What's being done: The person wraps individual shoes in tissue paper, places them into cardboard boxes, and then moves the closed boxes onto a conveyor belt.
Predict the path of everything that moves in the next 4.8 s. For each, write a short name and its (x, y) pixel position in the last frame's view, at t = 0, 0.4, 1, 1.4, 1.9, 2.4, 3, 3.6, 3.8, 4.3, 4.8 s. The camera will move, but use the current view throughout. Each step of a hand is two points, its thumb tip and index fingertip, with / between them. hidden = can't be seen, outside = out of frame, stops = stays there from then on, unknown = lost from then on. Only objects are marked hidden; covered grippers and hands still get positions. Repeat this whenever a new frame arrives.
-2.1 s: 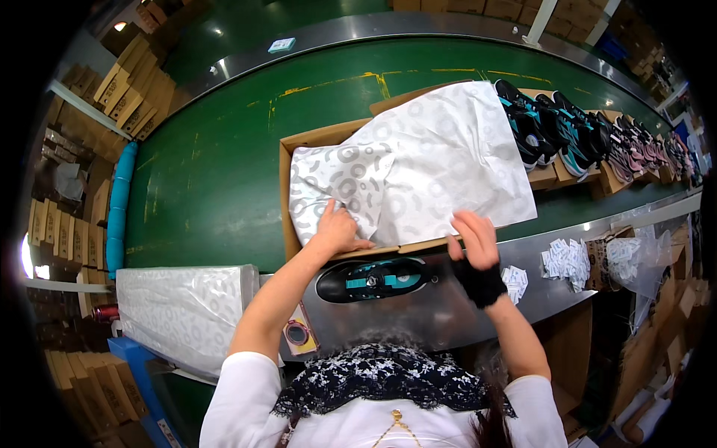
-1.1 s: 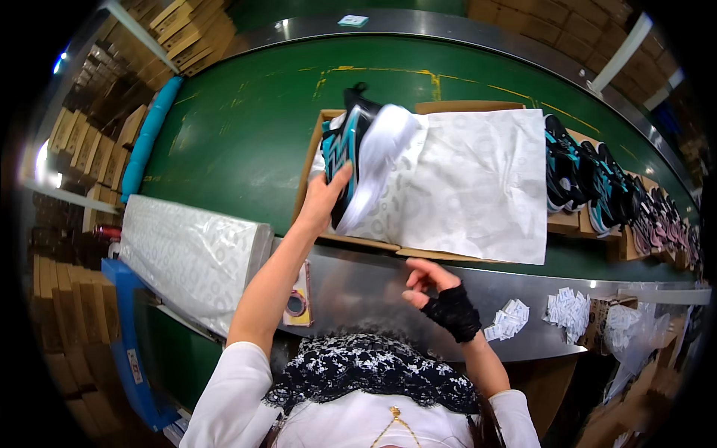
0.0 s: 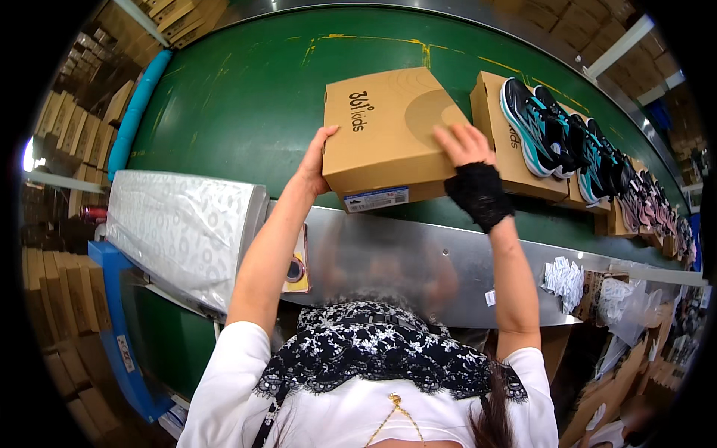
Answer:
brown 361 kids shoebox: (390, 137) (213, 175) (224, 415) (224, 415) (224, 415) hidden hidden hidden hidden hidden hidden
brown 361 kids shoebox: (513, 143) (513, 143) (513, 143) (513, 143) (513, 143) (491, 134) (404, 146) (404, 146) (406, 144) (417, 92) (417, 92)
black and teal sneaker: (529, 129) (529, 129) (526, 126) (464, 188) (383, 269) (386, 280) stops
black and teal sneaker: (557, 129) (557, 129) (558, 127) (527, 202) (416, 232) (414, 247) stops
white patterned tissue paper sheet: hidden hidden hidden hidden hidden hidden hidden (193, 223) (196, 217) (263, 173) (451, 167)
small white desiccant packet: hidden hidden hidden hidden hidden hidden hidden (467, 189) (382, 177) (382, 177) hidden
left hand: (330, 126)/(354, 136) (173, 213)/(193, 190) (186, 283)/(199, 278) (368, 177)/(364, 163) (414, 217)/(404, 208) (444, 210)/(434, 173) (314, 176)/(315, 171) (219, 237)/(198, 225) (197, 229)/(197, 235) (270, 119)/(274, 116) (376, 165)/(365, 129)
right hand: (455, 170)/(436, 132) (485, 196)/(490, 169) (532, 157)/(542, 137) (501, 211)/(503, 178) (417, 283)/(409, 266) (474, 183)/(492, 153) (512, 273)/(522, 269) (476, 202)/(489, 176) (425, 214)/(419, 203) (379, 227)/(380, 159) (619, 206)/(617, 216)

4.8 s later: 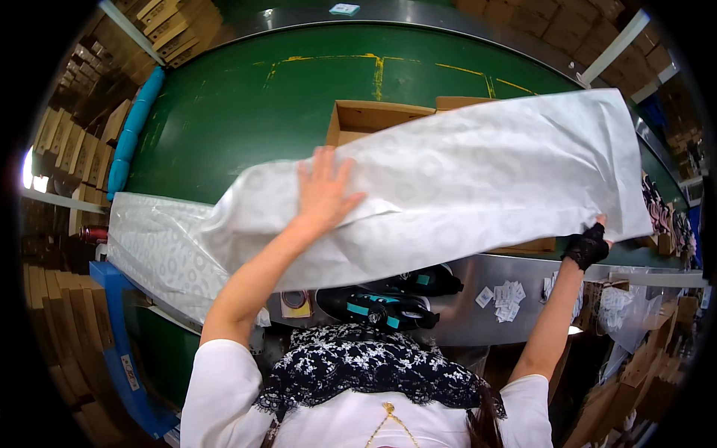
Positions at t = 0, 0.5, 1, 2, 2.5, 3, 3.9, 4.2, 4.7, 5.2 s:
brown 361 kids shoebox: (387, 121) (387, 121) (387, 121) (387, 121) (387, 121) (387, 121) (387, 121) (387, 148) (378, 161) (324, 183)
black and teal sneaker: (414, 280) (414, 280) (414, 280) (414, 280) (414, 280) (398, 268) (341, 163) (391, 165) hidden hidden
white patterned tissue paper sheet: (431, 190) (460, 204) (449, 202) (421, 174) (406, 180) (383, 158) (383, 158) (383, 158) hidden hidden
left hand: (359, 193)/(346, 159) (283, 223)/(281, 222) (276, 189)/(274, 197) (289, 88)/(304, 99) (354, 203)/(355, 169) (344, 276)/(339, 240) (340, 161)/(334, 168) (347, 168)/(353, 172) (329, 172)/(339, 179) (239, 191)/(277, 188)
right hand: (605, 211)/(604, 219) (605, 264)/(596, 262) (465, 314)/(473, 301) (363, 228)/(371, 203) (412, 280)/(420, 251) (410, 292)/(413, 262) (400, 277)/(404, 258) (433, 221)/(447, 204) (437, 213)/(419, 187) (459, 203)/(460, 167)

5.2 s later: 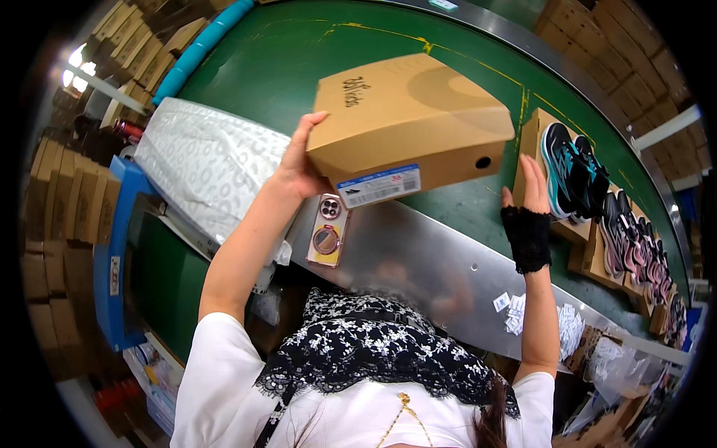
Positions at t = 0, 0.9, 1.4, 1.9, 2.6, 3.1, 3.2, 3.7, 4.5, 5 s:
brown 361 kids shoebox: (406, 129) (148, 280) stops
brown 361 kids shoebox: (543, 185) (543, 185) (543, 185) (551, 174) (468, 161) (463, 159) (461, 158) (487, 159) stops
black and teal sneaker: (562, 174) (556, 184) (418, 278) (421, 289) stops
black and teal sneaker: (590, 177) (592, 197) (459, 253) (447, 256) stops
white patterned tissue paper sheet: hidden hidden hidden hidden (239, 171) (237, 167) (235, 170) (342, 132) (539, 204) (554, 199)
small white desiccant packet: hidden (512, 302) (512, 302) (512, 302) (494, 305) (474, 165) (474, 165) (474, 165) hidden hidden
left hand: (322, 110)/(353, 125) (263, 206)/(263, 199) (466, 228)/(455, 223) (491, 238)/(491, 207) (332, 177)/(332, 169) (263, 193)/(248, 184) (252, 190)/(246, 190) (312, 88)/(319, 83) (396, 164)/(420, 145) (389, 165)/(379, 169)
right hand: (512, 193)/(523, 158) (565, 208)/(577, 200) (454, 306)/(462, 286) (523, 215)/(544, 193) (499, 304)/(505, 297) (472, 224)/(466, 211) (474, 225)/(465, 215) (459, 237)/(466, 193) (624, 286)/(630, 282) (594, 314)/(592, 309)

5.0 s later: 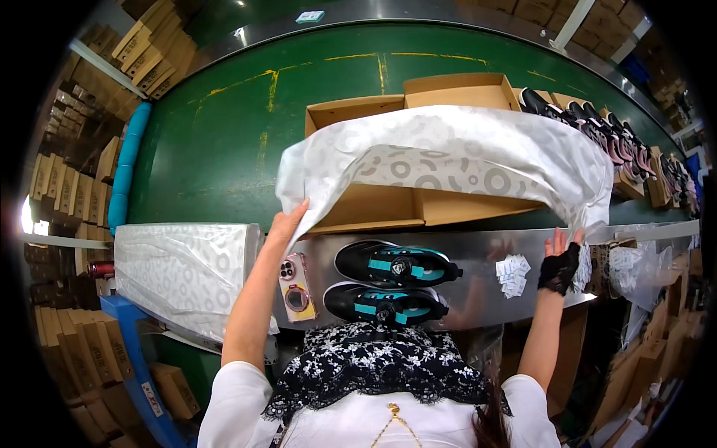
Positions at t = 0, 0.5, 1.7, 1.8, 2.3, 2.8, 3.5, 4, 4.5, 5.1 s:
brown 361 kids shoebox: (370, 179) (370, 179) (370, 179) (370, 179) (370, 179) (370, 179) (361, 162) (361, 161) (210, 233) (212, 390)
black and teal sneaker: (395, 264) (395, 264) (395, 264) (395, 264) (407, 254) (326, 166) hidden hidden hidden hidden
white patterned tissue paper sheet: (448, 157) (448, 135) (416, 148) (423, 148) (411, 146) (411, 146) hidden hidden hidden hidden
left hand: (301, 207)/(299, 213) (281, 180)/(269, 185) (362, 188)/(355, 163) (386, 211)/(382, 177) (386, 269)/(376, 213) (326, 190)/(313, 178) (281, 180)/(298, 183) (302, 167)/(328, 174) (163, 312)/(179, 283) (197, 374)/(214, 365)
right hand: (577, 232)/(575, 225) (420, 311)/(423, 304) (410, 220)/(418, 199) (432, 227)/(442, 208) (438, 279)/(438, 270) (428, 232)/(434, 214) (423, 217)/(409, 193) (434, 181)/(410, 147) (457, 227)/(452, 207) (494, 191)/(498, 175)

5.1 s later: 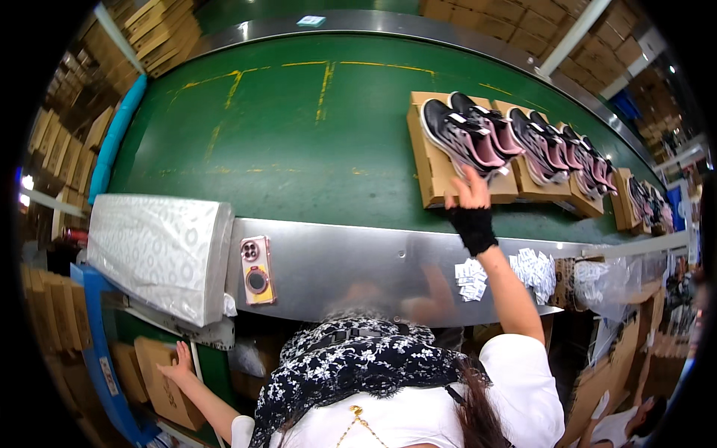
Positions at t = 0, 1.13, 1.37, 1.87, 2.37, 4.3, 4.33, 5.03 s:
brown 361 kids shoebox: (168, 383) (152, 379) (152, 379) (152, 379) (152, 379) (131, 355) (132, 355) (144, 375)
brown 361 kids shoebox: (450, 157) (450, 157) (450, 157) (429, 142) (360, 149) stops
black and pink sneaker: (457, 140) (361, 257) (335, 279) (305, 305) stops
black and pink sneaker: (485, 127) (380, 217) (344, 239) (313, 260) stops
left hand: (153, 360)/(171, 355) (350, 200)/(347, 191) (364, 228)/(353, 209) (400, 230)/(384, 192) (155, 299)/(164, 297) (121, 344)/(118, 345) (116, 336)/(113, 336) (139, 405)/(151, 410)
right hand: (449, 197)/(453, 181) (383, 266)/(398, 230) (370, 295)/(369, 269) (439, 206)/(444, 183) (414, 201)/(421, 182) (130, 311)/(129, 306) (131, 310)/(129, 305) (166, 348)/(159, 362)

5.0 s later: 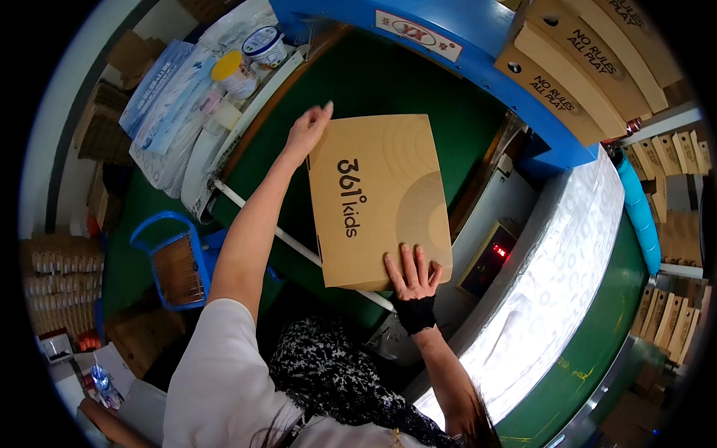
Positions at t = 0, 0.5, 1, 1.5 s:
brown 361 kids shoebox: (379, 202) (431, 149) (431, 149) hidden
left hand: (330, 107)/(319, 111) (314, 128)/(309, 135) (525, 275)/(523, 259) (487, 355)/(504, 341)
right hand: (403, 274)/(389, 254) (436, 261)/(444, 231) (451, 423)/(476, 416) outside

